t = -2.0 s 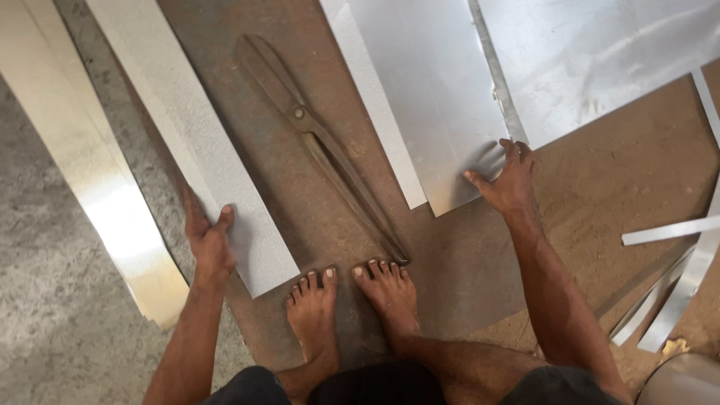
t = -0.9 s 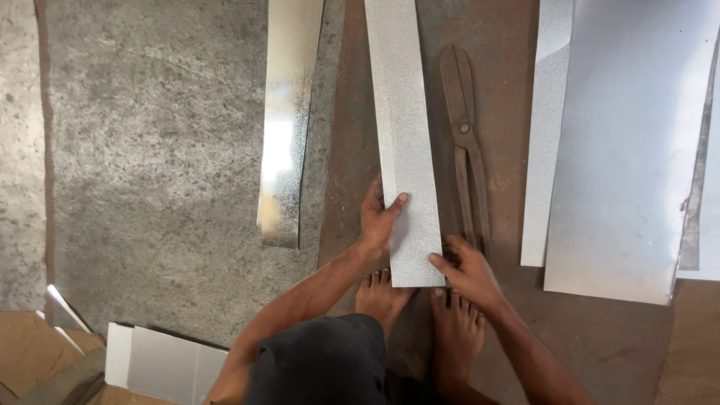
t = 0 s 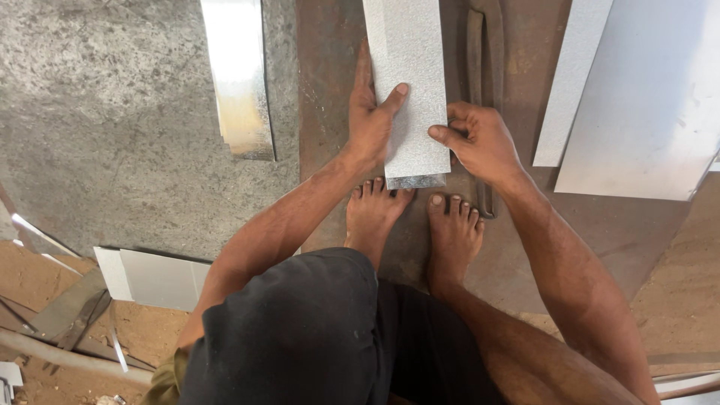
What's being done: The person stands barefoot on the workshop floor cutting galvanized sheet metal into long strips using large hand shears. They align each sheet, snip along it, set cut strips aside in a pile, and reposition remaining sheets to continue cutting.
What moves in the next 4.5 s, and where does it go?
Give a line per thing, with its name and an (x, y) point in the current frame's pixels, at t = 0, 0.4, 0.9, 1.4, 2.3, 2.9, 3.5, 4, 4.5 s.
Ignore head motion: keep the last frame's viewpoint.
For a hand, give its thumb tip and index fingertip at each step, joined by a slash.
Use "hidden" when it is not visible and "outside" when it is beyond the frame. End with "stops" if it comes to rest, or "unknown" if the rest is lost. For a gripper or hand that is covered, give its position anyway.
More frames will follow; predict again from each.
matte galvanized metal strip: (407, 62) (411, 67) (410, 41) outside (480, 24) (512, 45) (511, 72) (540, 74) (570, 37)
shiny galvanized metal strip: (416, 181) (416, 183) (417, 183) (410, 181) outside outside outside outside outside
left hand: (406, 89)/(369, 42) (407, 91)/(380, 40) (408, 87)/(379, 40) (404, 89)/(377, 44) (316, 126)/(293, 97) (304, 151)/(278, 117) (330, 124)/(316, 89) (441, 56)/outside outside
right hand: (431, 130)/(431, 117) (431, 132)/(433, 119) (434, 133)/(441, 117) (426, 130)/(429, 121) (557, 188)/(576, 197) (569, 178)/(586, 162) (441, 185)/(451, 180) (440, 191)/(449, 175) (445, 170)/(461, 168)

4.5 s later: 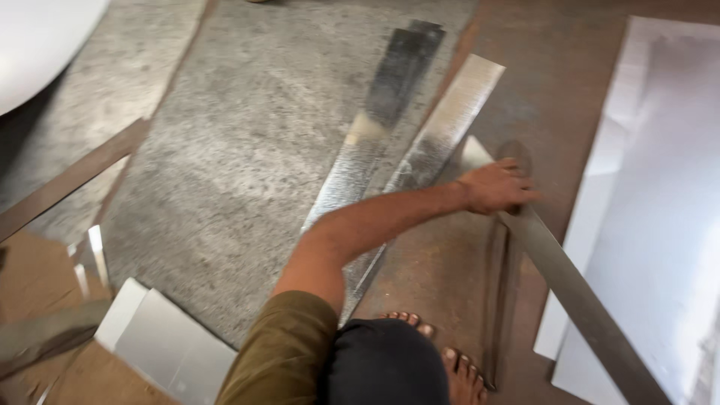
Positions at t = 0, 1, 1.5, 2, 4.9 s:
large metal hand shears: (503, 259) (530, 200) (533, 278) (514, 309) (551, 296)
matte galvanized metal strip: (562, 276) (537, 202) (556, 189) (537, 192) (512, 251)
shiny galvanized metal strip: (422, 169) (422, 169) (422, 169) (422, 169) (460, 204)
left hand: (506, 208)/(538, 199) (486, 286)/(494, 270) (535, 241)/(538, 225) (507, 246)/(501, 231) (449, 160)/(436, 135)
right hand: (452, 344)/(465, 350) (480, 375)/(506, 370) (488, 376)/(521, 370) outside (536, 333)/(549, 327)

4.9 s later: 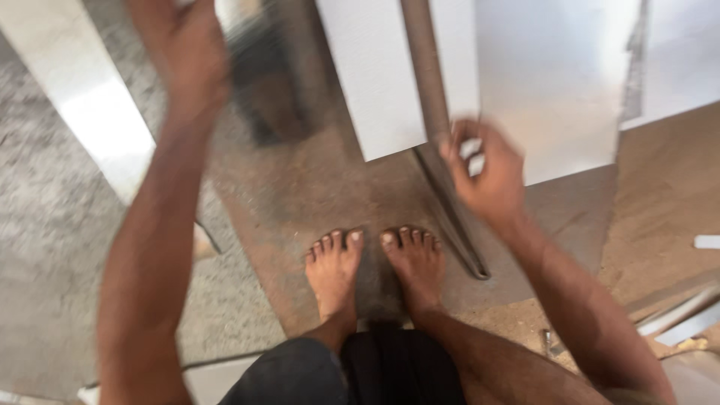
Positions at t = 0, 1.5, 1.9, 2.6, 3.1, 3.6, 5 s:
large metal hand shears: (430, 129) (435, 161) (435, 161) (435, 161) (407, 158) (427, 166) (443, 202)
matte galvanized metal strip: (371, 68) (497, 42) (486, 62) (486, 63) (368, 58) (417, 28) (423, 62)
shiny galvanized metal strip: (259, 62) (164, 102) stops
wide galvanized metal sheet: (549, 79) (628, 113) (630, 119) (552, 71) stops
left hand: outside (487, 97)/(484, 89) (478, 102)/(472, 99) (479, 98)/(475, 91) (355, 103)/(355, 86) (381, 33)/(377, 27) (396, 107)/(392, 98)
right hand: (446, 148)/(457, 131) (509, 160)/(531, 134) (500, 166)/(512, 140) (486, 196)/(508, 170) (460, 275)/(478, 253) (425, 272)/(428, 261) (394, 258)/(391, 248)

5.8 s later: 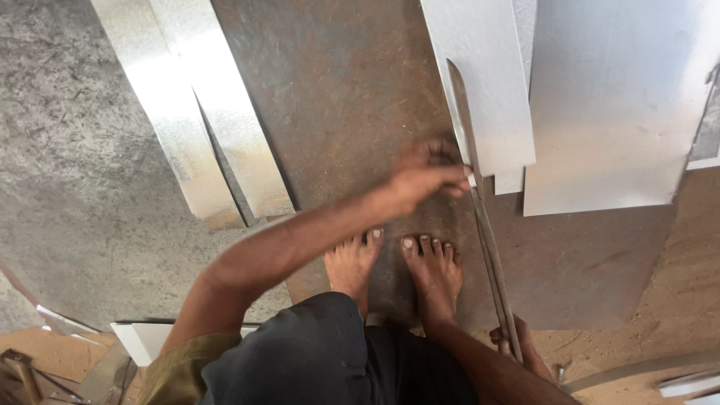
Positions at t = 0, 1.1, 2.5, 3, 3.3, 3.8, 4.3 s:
large metal hand shears: (480, 208) (474, 208) (471, 196) (470, 191) (466, 191) (464, 168) (462, 124)
matte galvanized metal strip: (481, 73) (471, 61) (471, 61) (474, 75) (475, 75) stops
thin metal offcut: (462, 146) (458, 147) (454, 161) (461, 186) (457, 180) (462, 181) (460, 172)
left hand: (463, 157)/(460, 147) (461, 156)/(457, 155) (457, 180)/(452, 176) (466, 215)/(464, 210) (462, 214)/(460, 210) (472, 248)/(478, 240) (474, 261)/(483, 252)
right hand: (496, 340)/(497, 322) (501, 328)/(506, 299) (485, 314)/(489, 304) (490, 311)/(489, 296) (480, 306)/(488, 317) (483, 290)/(490, 275) (489, 265)/(496, 251)

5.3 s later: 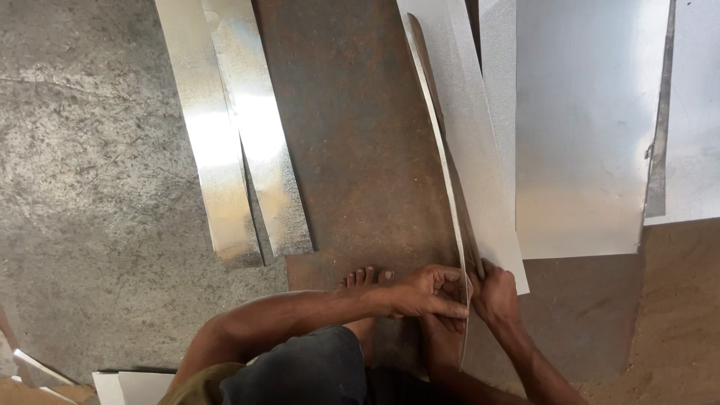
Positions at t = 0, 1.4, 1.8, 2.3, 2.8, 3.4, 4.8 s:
large metal hand shears: (446, 146) (470, 241) (466, 242) (464, 234) (459, 212) (453, 182) hidden
matte galvanized metal strip: (467, 129) (471, 175) (467, 181) (476, 201) (478, 211) (488, 219) (408, 142)
thin metal offcut: (453, 208) (459, 305) (456, 309) (470, 324) (474, 307) (470, 303) hidden
left hand: (466, 312)/(469, 303) (463, 245)/(459, 246) (462, 253)/(459, 255) (472, 286)/(471, 287) (475, 304)/(476, 305) (471, 311)/(473, 309) (417, 209)/(409, 188)
right hand: (467, 265)/(474, 268) (495, 353)/(496, 351) (493, 344)/(496, 360) (489, 343)/(497, 346) (486, 323)/(487, 321) (479, 291)/(486, 298) (483, 171)/(497, 138)

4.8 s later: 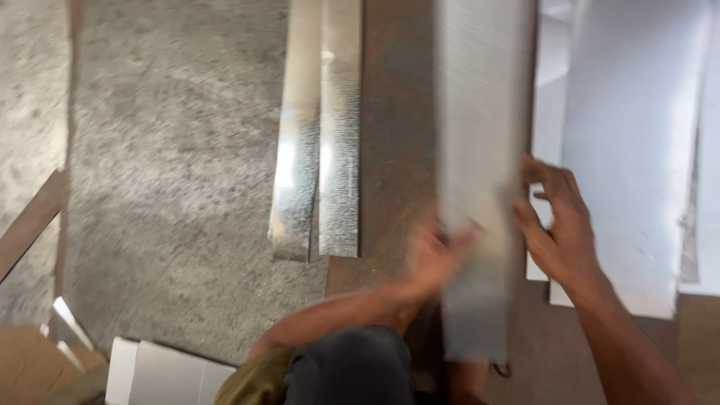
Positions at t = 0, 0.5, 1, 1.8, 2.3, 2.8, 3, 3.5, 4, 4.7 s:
large metal hand shears: hidden (468, 239) (468, 239) (468, 239) (475, 253) (512, 348) (511, 326) (505, 311) stops
matte galvanized metal strip: (481, 158) (346, 108) (402, 97) stops
wide galvanized metal sheet: (630, 152) (619, 162) (606, 166) (515, 135) (530, 114) (518, 127) (518, 144) (522, 163) (524, 156) (521, 172)
left hand: (464, 234)/(456, 219) (336, 168)/(320, 157) (432, 254)/(435, 238) (447, 251)/(447, 242) (483, 209)/(483, 203) (487, 189)/(480, 177) (485, 206)/(476, 193) (486, 217)/(476, 202) (490, 207)/(480, 200) (491, 242)/(482, 235)
right hand: (532, 203)/(545, 180) (569, 270)/(643, 239) (605, 263)/(697, 244) (577, 300)/(580, 298) (496, 355)/(517, 345) (443, 335)/(450, 312) (446, 330)/(452, 332) outside outside outside

